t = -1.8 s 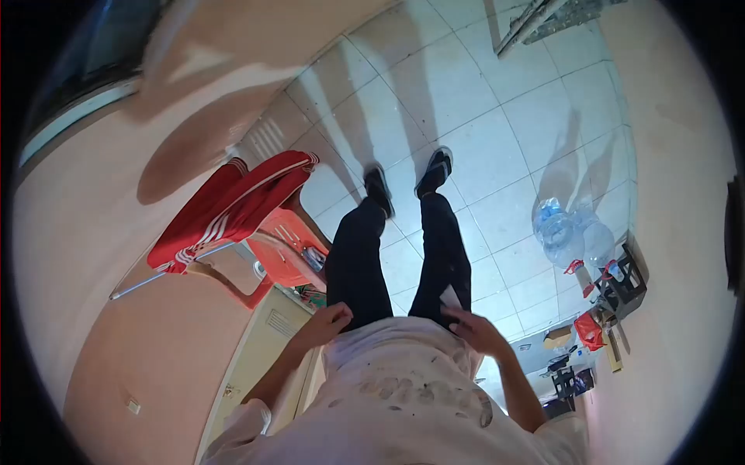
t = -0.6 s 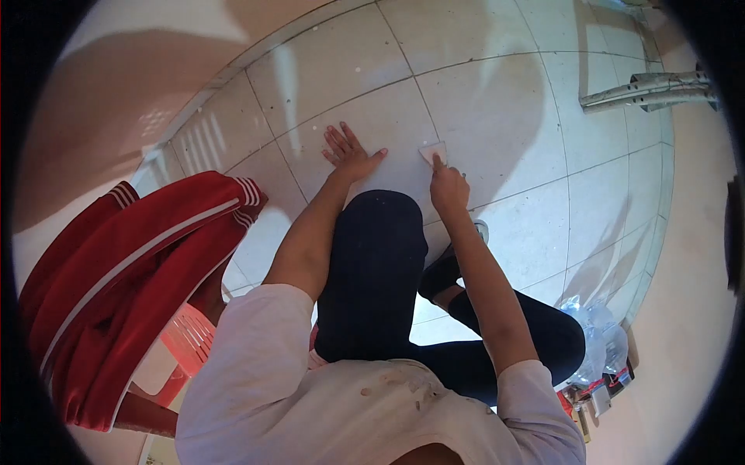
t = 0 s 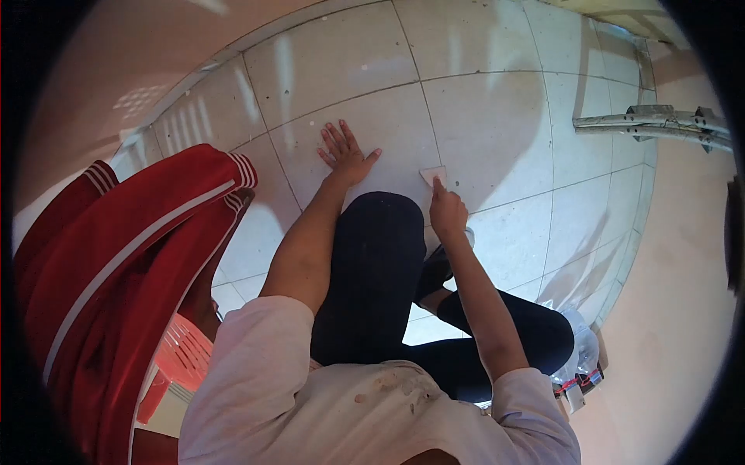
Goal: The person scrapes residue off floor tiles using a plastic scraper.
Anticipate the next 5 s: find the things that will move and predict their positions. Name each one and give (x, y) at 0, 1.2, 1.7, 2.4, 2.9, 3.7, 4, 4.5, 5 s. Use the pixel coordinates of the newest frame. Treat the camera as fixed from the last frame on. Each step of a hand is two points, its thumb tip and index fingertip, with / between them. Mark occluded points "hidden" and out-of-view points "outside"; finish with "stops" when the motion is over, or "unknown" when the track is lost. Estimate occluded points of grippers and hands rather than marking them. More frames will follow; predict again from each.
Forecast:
plastic scraper: (434, 177) (421, 175) (415, 115) (387, 85) (399, 89) (470, 144) (454, 48) (333, 42) (328, 35)
right hand: (436, 189)/(436, 175) (423, 183)/(423, 173) (421, 127)/(420, 114) (394, 95)/(391, 84) (404, 98)/(403, 86) (462, 157)/(468, 140) (455, 60)/(454, 50) (343, 53)/(342, 51) (332, 46)/(334, 43)

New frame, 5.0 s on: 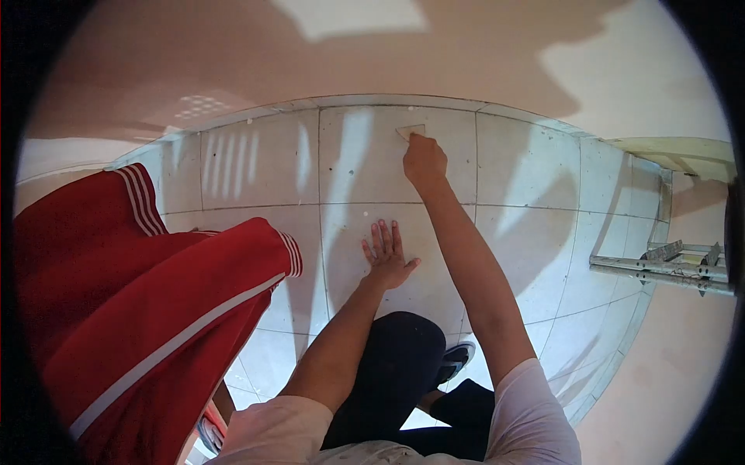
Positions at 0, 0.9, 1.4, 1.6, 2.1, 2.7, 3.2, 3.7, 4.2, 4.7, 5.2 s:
plastic scraper: (412, 133) (426, 121) (422, 126) (424, 137) (424, 136) (422, 142) (373, 202) (378, 212) (368, 205) (359, 213) (305, 191)
right hand: (413, 146)/(414, 142) (427, 142)/(428, 134) (423, 137)/(424, 134) (426, 153)/(428, 147) (426, 153)/(429, 144) (424, 155)/(425, 149) (390, 207)/(384, 197) (388, 226)/(385, 214) (381, 225)/(379, 209) (373, 228)/(369, 214) (319, 205)/(318, 196)

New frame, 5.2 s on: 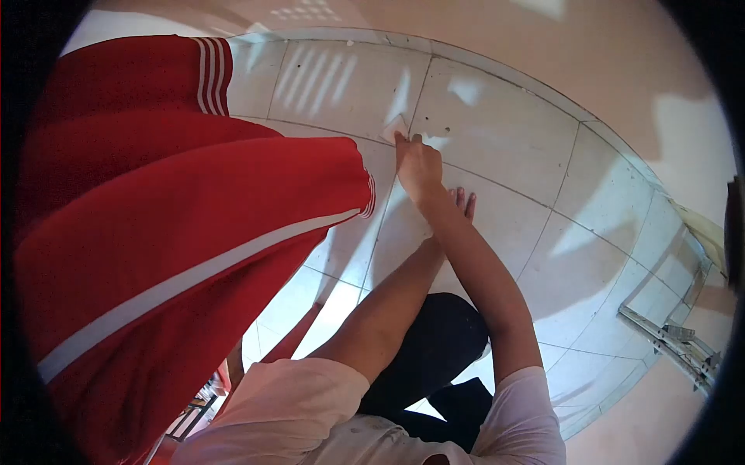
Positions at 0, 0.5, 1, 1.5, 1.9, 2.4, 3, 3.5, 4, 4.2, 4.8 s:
plastic scraper: (396, 130) (455, 151) (522, 214) (526, 191) (519, 262) (512, 287) (515, 311) (544, 295) (543, 281) (539, 266) (584, 244)
left hand: (467, 216)/(466, 193) (479, 246)/(468, 202) stops
right hand: (407, 150)/(407, 141) (461, 165)/(461, 160) (520, 228)/(520, 219) (520, 216)/(524, 201) (509, 283)/(518, 264) (507, 299)/(514, 286) (515, 315)/(510, 316) (542, 300)/(538, 304) (544, 287)/(539, 290) (537, 273)/(529, 278) (578, 255)/(572, 260)

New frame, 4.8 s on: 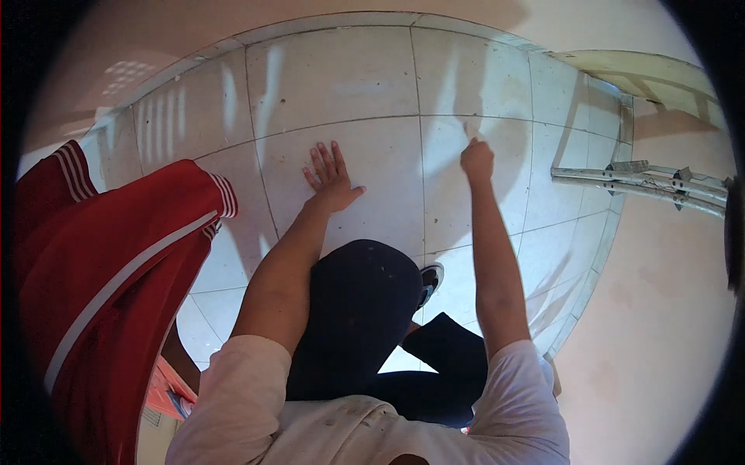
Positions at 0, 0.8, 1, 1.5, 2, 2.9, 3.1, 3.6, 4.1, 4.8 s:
plastic scraper: (471, 130) (465, 194) (506, 243) (495, 276) (486, 298) (507, 295) (475, 310) (518, 286) (491, 296) (489, 293)
left hand: (364, 189)/(332, 144) (364, 189)/(332, 143) (364, 188)/(333, 142) (357, 186)/(326, 140) (354, 180)/(329, 140) (350, 178)/(331, 140) (349, 176)/(329, 138) (346, 175)/(328, 136) (324, 159)/(314, 127) (650, 317)/(655, 309)
right hand: (471, 142)/(469, 150) (476, 193)/(478, 194) (511, 257)/(508, 247) (440, 333)/(441, 330) (483, 306)/(484, 302) (502, 301)/(497, 301) (472, 316)/(471, 312) (513, 291)/(509, 289) (483, 302)/(490, 296) (485, 300)/(483, 297)

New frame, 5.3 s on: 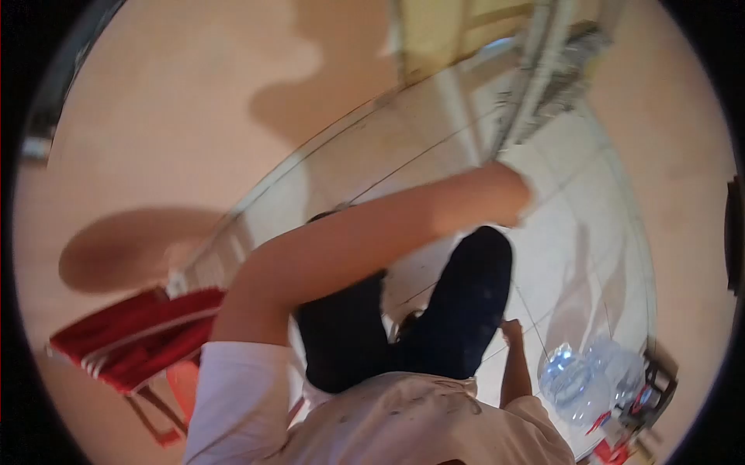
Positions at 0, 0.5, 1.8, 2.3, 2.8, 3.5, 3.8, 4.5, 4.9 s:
plastic scraper: hidden hidden (579, 214) (591, 183) (590, 185) (590, 178) (589, 181) (590, 159) (590, 161)
left hand: (516, 220)/(509, 204) (543, 246)/(545, 245) (541, 193)/(536, 159) stops
right hand: (496, 320)/(504, 327) (504, 313)/(506, 315) (578, 223)/(578, 217) (592, 188)/(590, 186) (592, 188)/(590, 186) (592, 179)/(588, 185) (592, 182)/(588, 187) (592, 162)/(589, 166) (592, 165)/(588, 168)

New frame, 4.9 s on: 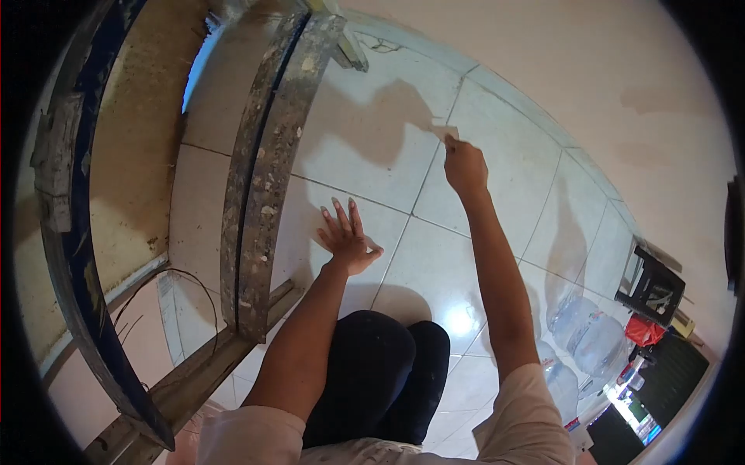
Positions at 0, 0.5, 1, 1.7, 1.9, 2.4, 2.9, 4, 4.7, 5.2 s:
plastic scraper: (446, 134) (439, 128) (450, 124) (439, 112) (447, 124) (442, 114) (434, 101) (425, 89) (418, 78) hidden
right hand: (450, 144)/(449, 146) (444, 136)/(444, 144) (454, 132)/(452, 137) (444, 120)/(442, 126) (452, 123)/(452, 134) (446, 126)/(444, 130) (439, 110)/(441, 120) (428, 95)/(430, 108) (418, 95)/(415, 95) (319, 84)/(318, 88)

